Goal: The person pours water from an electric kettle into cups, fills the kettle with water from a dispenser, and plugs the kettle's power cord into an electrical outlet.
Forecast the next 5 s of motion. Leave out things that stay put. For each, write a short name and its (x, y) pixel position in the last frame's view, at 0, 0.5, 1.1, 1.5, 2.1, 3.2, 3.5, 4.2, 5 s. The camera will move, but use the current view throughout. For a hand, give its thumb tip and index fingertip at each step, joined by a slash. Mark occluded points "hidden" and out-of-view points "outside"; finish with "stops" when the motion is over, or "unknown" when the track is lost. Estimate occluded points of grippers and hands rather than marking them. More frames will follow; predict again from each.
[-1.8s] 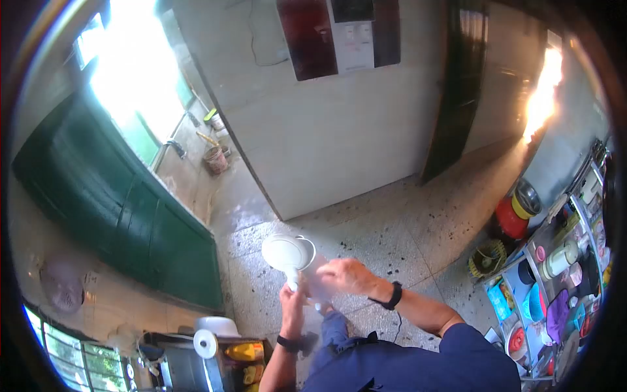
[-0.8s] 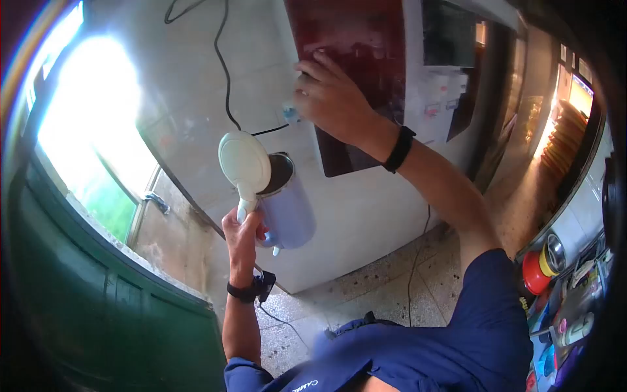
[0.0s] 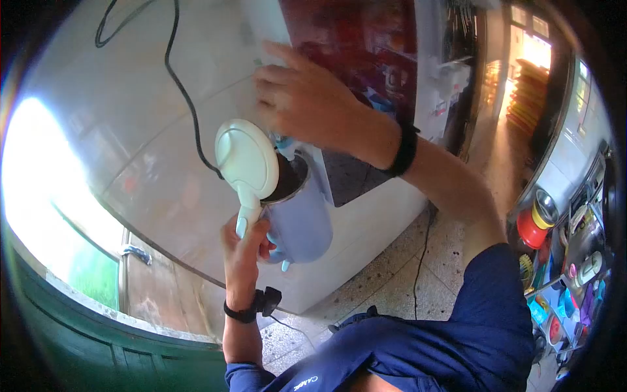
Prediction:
pale blue electric kettle with white lid: (284, 201) (288, 198) (289, 212) (290, 209) (294, 208) (285, 203) (284, 200) (267, 198) (269, 201)
left hand: (263, 218)/(265, 225) (263, 219)/(265, 222) (257, 229)/(248, 224) (260, 230)/(255, 227) (262, 226)/(256, 223) (259, 224)/(260, 227) (260, 222)/(264, 222) (262, 222)/(263, 222) (270, 225)/(272, 229)
right hand: (276, 111)/(274, 105) (399, 269)/(406, 268) (417, 326)/(419, 327) (416, 319)/(417, 323) (416, 324)/(418, 328) (425, 315)/(415, 321) (416, 325)/(417, 326) (412, 321)/(417, 321) (407, 311)/(411, 312)

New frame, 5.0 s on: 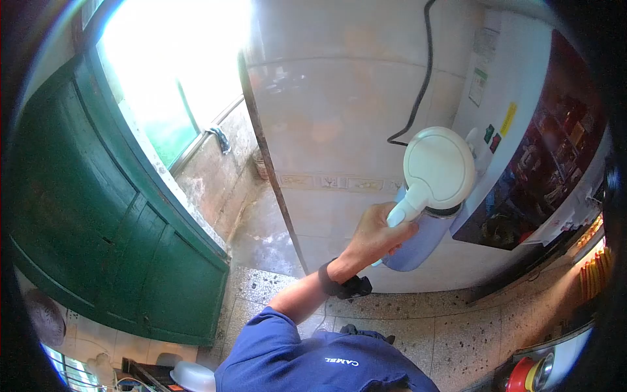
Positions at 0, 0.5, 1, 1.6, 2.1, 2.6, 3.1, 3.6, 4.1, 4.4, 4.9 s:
pale blue electric kettle with white lid: (428, 203) (428, 203) (430, 205) (429, 206) (427, 207) (430, 215) (434, 219) stops
right hand: (402, 359)/(404, 362) (402, 358)/(404, 361) (401, 359)/(403, 362) (401, 363)/(401, 365) (401, 368)/(401, 370) (404, 373)/(399, 374) (403, 370)/(398, 372) (399, 372)/(396, 372) (405, 370)/(401, 372) (406, 369)/(401, 371) (401, 372)/(396, 373)

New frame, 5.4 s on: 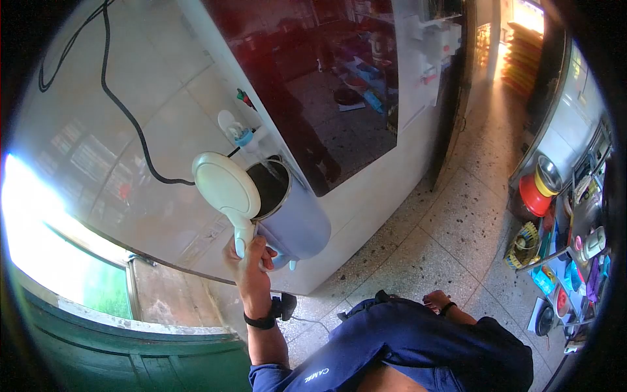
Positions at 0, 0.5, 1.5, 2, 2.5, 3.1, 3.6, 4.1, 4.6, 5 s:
right hand: (426, 293)/(423, 298) (426, 294)/(425, 298) (426, 293)/(426, 296) (426, 292)/(424, 297) (425, 295)/(425, 298) (339, 255)/(345, 203) (314, 247)/(313, 195) (315, 247)/(316, 195) stops

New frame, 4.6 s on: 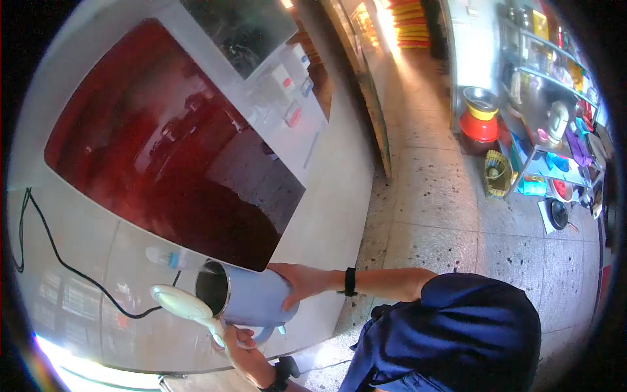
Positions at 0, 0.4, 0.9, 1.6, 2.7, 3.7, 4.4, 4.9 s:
left hand: (228, 326)/(234, 331) (226, 327)/(229, 329) (225, 327)/(225, 326) (229, 327)/(234, 325) (233, 325)/(236, 325) (238, 324)/(240, 323) stops
right hand: (285, 309)/(267, 270) (285, 310)/(267, 265) (286, 310)/(268, 267) (286, 310)/(267, 270) (396, 267)/(397, 257) (421, 276)/(421, 278) (427, 280)/(428, 281) (426, 279)/(428, 281)

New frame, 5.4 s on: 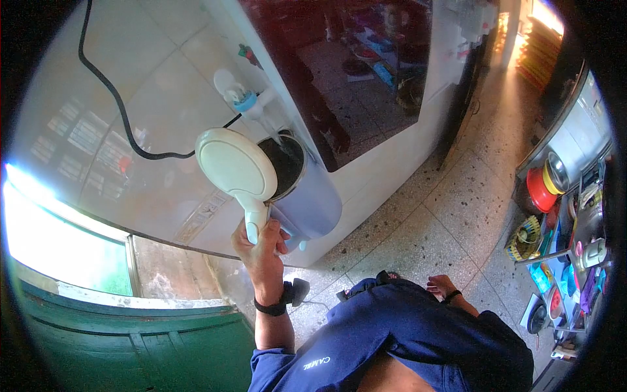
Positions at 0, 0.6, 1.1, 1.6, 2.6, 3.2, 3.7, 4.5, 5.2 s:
left hand: (272, 219)/(275, 213) (271, 219)/(275, 222) (271, 218)/(275, 222) (271, 218)/(274, 222) (271, 218)/(275, 220) (272, 218)/(274, 220) (272, 219)/(275, 221) (272, 221)/(276, 221) (266, 227)/(268, 227)

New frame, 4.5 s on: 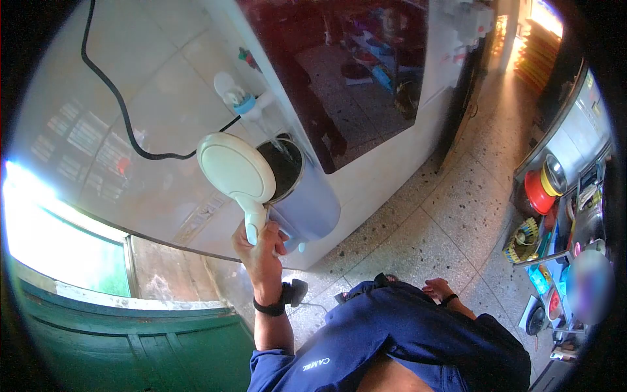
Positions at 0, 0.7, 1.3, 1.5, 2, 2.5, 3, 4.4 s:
left hand: (270, 221)/(274, 221) (263, 228)/(266, 227) (261, 229)/(262, 230) (262, 230)/(262, 230) (264, 233)/(264, 234) (264, 231)/(263, 236) (265, 228)/(265, 232) (263, 228)/(263, 227)

